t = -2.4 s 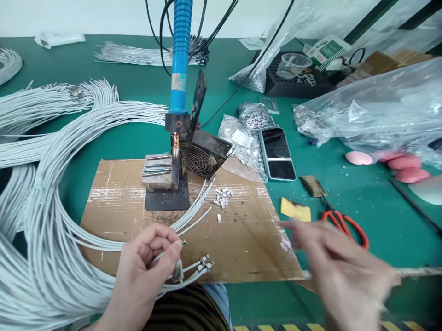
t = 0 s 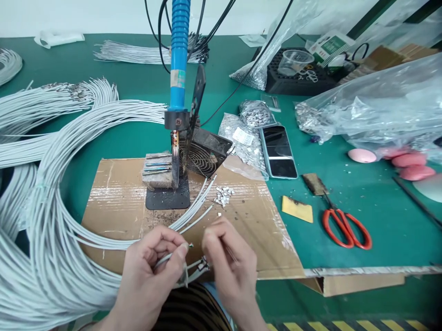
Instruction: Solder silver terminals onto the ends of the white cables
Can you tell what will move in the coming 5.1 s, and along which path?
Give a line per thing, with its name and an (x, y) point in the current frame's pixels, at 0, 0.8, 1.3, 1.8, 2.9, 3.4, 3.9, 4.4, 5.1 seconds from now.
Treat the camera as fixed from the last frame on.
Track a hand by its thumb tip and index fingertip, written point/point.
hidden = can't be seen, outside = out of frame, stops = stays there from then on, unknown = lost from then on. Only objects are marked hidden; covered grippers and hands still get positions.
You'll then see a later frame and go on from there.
white cable: (160, 262) (159, 257) (159, 253) (168, 260) (158, 245) (161, 251) (160, 248) (162, 244) (162, 241)
silver terminal: (220, 214) (220, 214) (220, 214) (220, 214) (187, 239) (185, 239) (196, 234) (190, 231) (188, 228)
thin solder wire: hidden (228, 264) (229, 265) hidden (234, 255) (228, 266) (233, 269) (235, 257) (230, 259)
left hand: (195, 244)/(184, 252) (184, 234)/(176, 247) (188, 230)/(180, 244) (201, 245)/(185, 254) (178, 228)/(178, 236) (185, 228)/(179, 241) (189, 233)/(179, 242) (189, 234)/(183, 238) (188, 232)/(182, 238)
right hand: (208, 231)/(207, 255) (186, 240)/(183, 247) (194, 240)/(188, 247) (200, 237)/(208, 258) (187, 231)/(180, 234) (187, 232)/(179, 241) (199, 237)/(190, 231) (193, 226)/(190, 228) (192, 227)/(187, 228)

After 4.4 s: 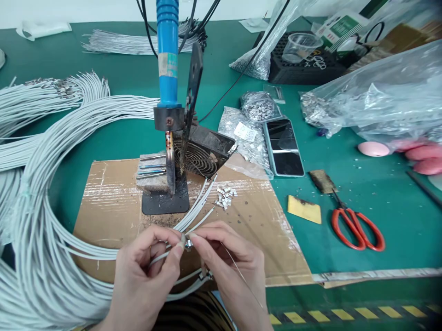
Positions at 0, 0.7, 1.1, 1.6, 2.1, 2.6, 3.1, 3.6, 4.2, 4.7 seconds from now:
white cable: (157, 258) (157, 254) (154, 240) (150, 228) (149, 222) (148, 220) stops
silver terminal: (189, 244) (186, 239) (185, 225) (179, 210) (176, 204) (175, 200) stops
thin solder wire: (240, 274) (234, 276) (218, 235) (210, 224) (203, 213) (211, 238) stops
left hand: (187, 246)/(181, 250) (187, 243)/(180, 249) (177, 227)/(175, 234) (171, 215)/(171, 220) (170, 208)/(168, 213) (171, 205)/(168, 209) (169, 199)/(167, 204) stops
right hand: (192, 236)/(188, 239) (191, 237)/(185, 239) (225, 228)/(215, 205) (209, 214)/(204, 232) (206, 210)/(204, 232) (190, 211)/(191, 224) (188, 205)/(192, 221) (188, 204)/(191, 220) (188, 205)/(191, 220) (187, 210)/(189, 219)

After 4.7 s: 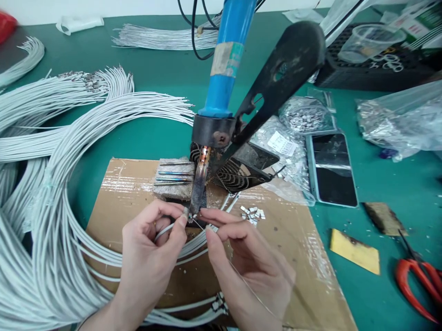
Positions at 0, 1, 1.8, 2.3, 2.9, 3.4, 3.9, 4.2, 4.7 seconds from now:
right hand: (208, 232)/(211, 246) (209, 228)/(213, 245) (207, 227)/(211, 242) (208, 228)/(211, 243) (207, 228)/(210, 241) (207, 228)/(208, 241) (207, 228)/(208, 242) (206, 227)/(207, 239) (205, 228)/(204, 239)

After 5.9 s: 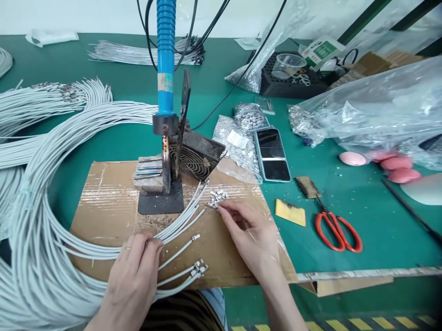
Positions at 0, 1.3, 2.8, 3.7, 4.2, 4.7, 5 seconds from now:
white cable: (178, 234) (156, 263) (158, 264) (157, 268) (157, 269) (153, 260) (150, 255)
silver terminal: hidden (189, 249) (195, 248) (190, 264) (195, 257) (200, 251) (197, 240)
thin solder wire: hidden (229, 262) (235, 261) (233, 274) (220, 283) (242, 264) (238, 255)
left hand: (155, 248)/(163, 246) (189, 239)/(176, 258) (186, 245)/(170, 262) (181, 251)/(171, 270) (186, 243)/(178, 264) (187, 246)/(176, 254) (183, 239)/(172, 247)
right hand: (221, 207)/(217, 206) (189, 243)/(182, 240) (197, 242)/(189, 236) (186, 259)/(177, 263) (186, 253)/(176, 257) (198, 243)/(190, 244) (199, 234)/(197, 236)

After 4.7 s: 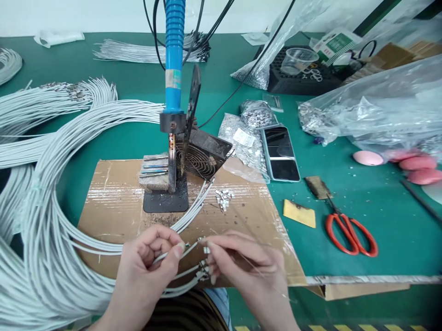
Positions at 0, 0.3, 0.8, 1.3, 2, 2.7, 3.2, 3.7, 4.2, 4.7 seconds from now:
white cable: (160, 258) (157, 253) (156, 252) (156, 250) (159, 255) (160, 256) (160, 257) (159, 253) (160, 243) (154, 231)
silver terminal: (207, 250) (203, 239) (192, 242) (184, 246) (185, 244) (204, 242) (191, 244) (189, 243) (191, 234) (184, 218)
thin solder wire: (250, 265) (247, 256) (235, 256) (232, 264) (233, 277) (240, 263) (241, 265) (238, 262) (212, 229) (216, 247)
left hand: (193, 245)/(181, 253) (189, 238)/(178, 246) (186, 238)/(176, 245) (186, 235)/(176, 244) (188, 235)/(177, 245) (190, 243)/(180, 250) (192, 252)/(181, 254) (192, 248)/(181, 252) (188, 237)/(178, 242) (175, 222)/(171, 229)
right hand: (204, 242)/(196, 244) (205, 234)/(204, 236) (192, 236)/(189, 238) (184, 239)/(184, 245) (188, 242)/(181, 246) (209, 243)/(202, 240) (194, 240)/(188, 236) (193, 237)/(185, 235) (219, 232)/(201, 214) (203, 225)/(201, 239)

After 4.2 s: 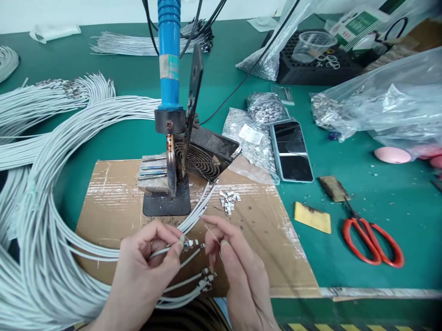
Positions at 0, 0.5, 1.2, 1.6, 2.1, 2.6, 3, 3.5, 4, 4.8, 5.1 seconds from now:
white cable: (158, 253) (153, 239) (149, 222) (148, 220) stops
silver terminal: (193, 243) (185, 225) (176, 207) (175, 204) stops
thin solder wire: (215, 238) (220, 261) (212, 245) (212, 241) stops
left hand: (189, 246)/(178, 252) (175, 228)/(171, 237) (171, 209)/(169, 217) (169, 205)/(168, 213) (173, 197)/(167, 202) (169, 201)/(165, 208) (167, 204)/(166, 209) stops
right hand: (223, 241)/(203, 221) (206, 234)/(204, 251) (193, 219)/(192, 232) (191, 215)/(192, 228) (191, 210)/(192, 224) (191, 209)/(192, 223) (189, 209)/(191, 222) stops

